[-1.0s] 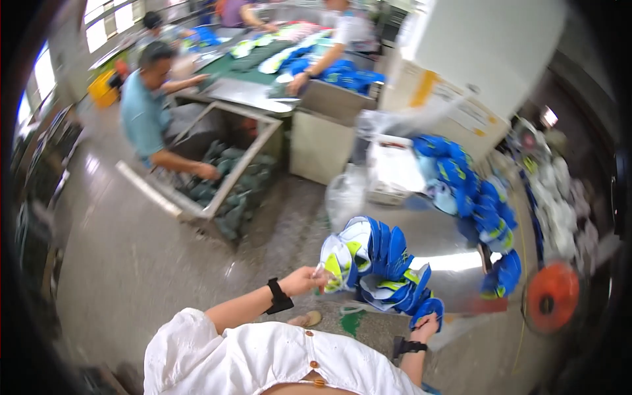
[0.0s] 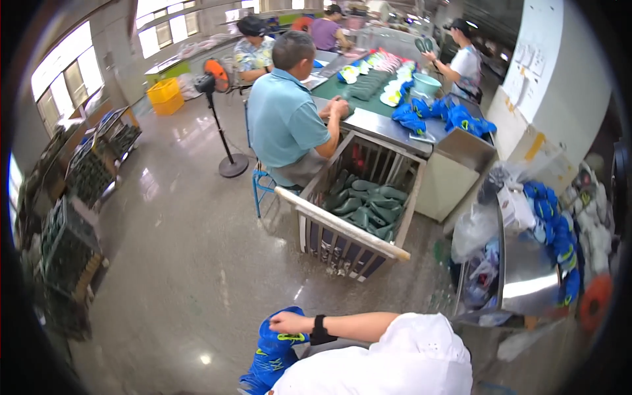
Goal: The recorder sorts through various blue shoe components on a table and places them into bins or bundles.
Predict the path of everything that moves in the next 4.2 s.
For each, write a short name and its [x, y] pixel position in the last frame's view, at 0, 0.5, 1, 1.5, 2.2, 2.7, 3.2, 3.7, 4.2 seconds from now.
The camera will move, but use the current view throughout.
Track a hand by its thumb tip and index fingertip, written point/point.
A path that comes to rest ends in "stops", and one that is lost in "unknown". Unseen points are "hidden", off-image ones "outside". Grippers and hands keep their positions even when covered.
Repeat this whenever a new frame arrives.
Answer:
bundle of blue shoe uppers: [272, 354] [203, 290] [167, 201] [155, 166] [171, 117] [191, 91] [229, 47] [277, 39] [286, 57]
white tie string: hidden hidden [138, 199] [146, 150] [157, 110] [194, 70] [229, 40] [281, 39] [281, 55]
left hand: [210, 383]/[215, 383] [152, 295]/[155, 295] [141, 192]/[144, 194] [135, 143]/[138, 145] [157, 106]/[159, 106] [185, 78]/[186, 79] [228, 40]/[230, 41] [285, 33]/[285, 35] [290, 48]/[290, 50]
right hand: [266, 331]/[272, 333] [183, 260]/[188, 262] [175, 176]/[177, 181] [153, 143]/[156, 146] [179, 105]/[180, 108] [192, 79]/[193, 81] [236, 47]/[235, 49] [267, 46]/[268, 47] [258, 54]/[262, 54]

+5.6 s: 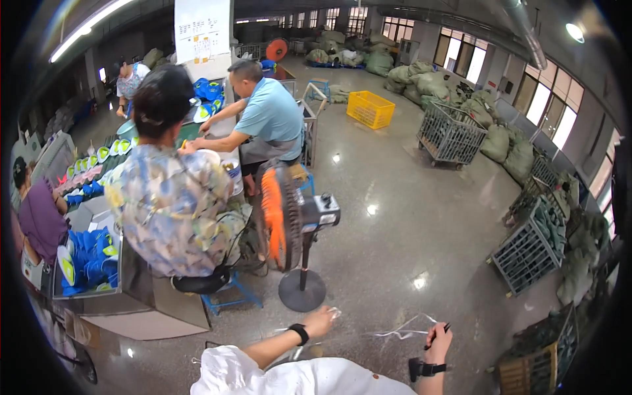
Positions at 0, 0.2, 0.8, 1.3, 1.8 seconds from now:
white tie string: [398, 333] [406, 316] [419, 214] [401, 160] [388, 133]
small black thread snips: [439, 335] hidden hidden hidden [397, 131]
left hand: [336, 317]/[337, 313] [393, 284]/[396, 277] [422, 221]/[417, 230] [405, 160]/[405, 165] [383, 134]/[382, 136]
right hand: [437, 325]/[432, 331] [421, 307]/[421, 314] [422, 203]/[419, 204] [403, 159]/[403, 161] [395, 130]/[395, 133]

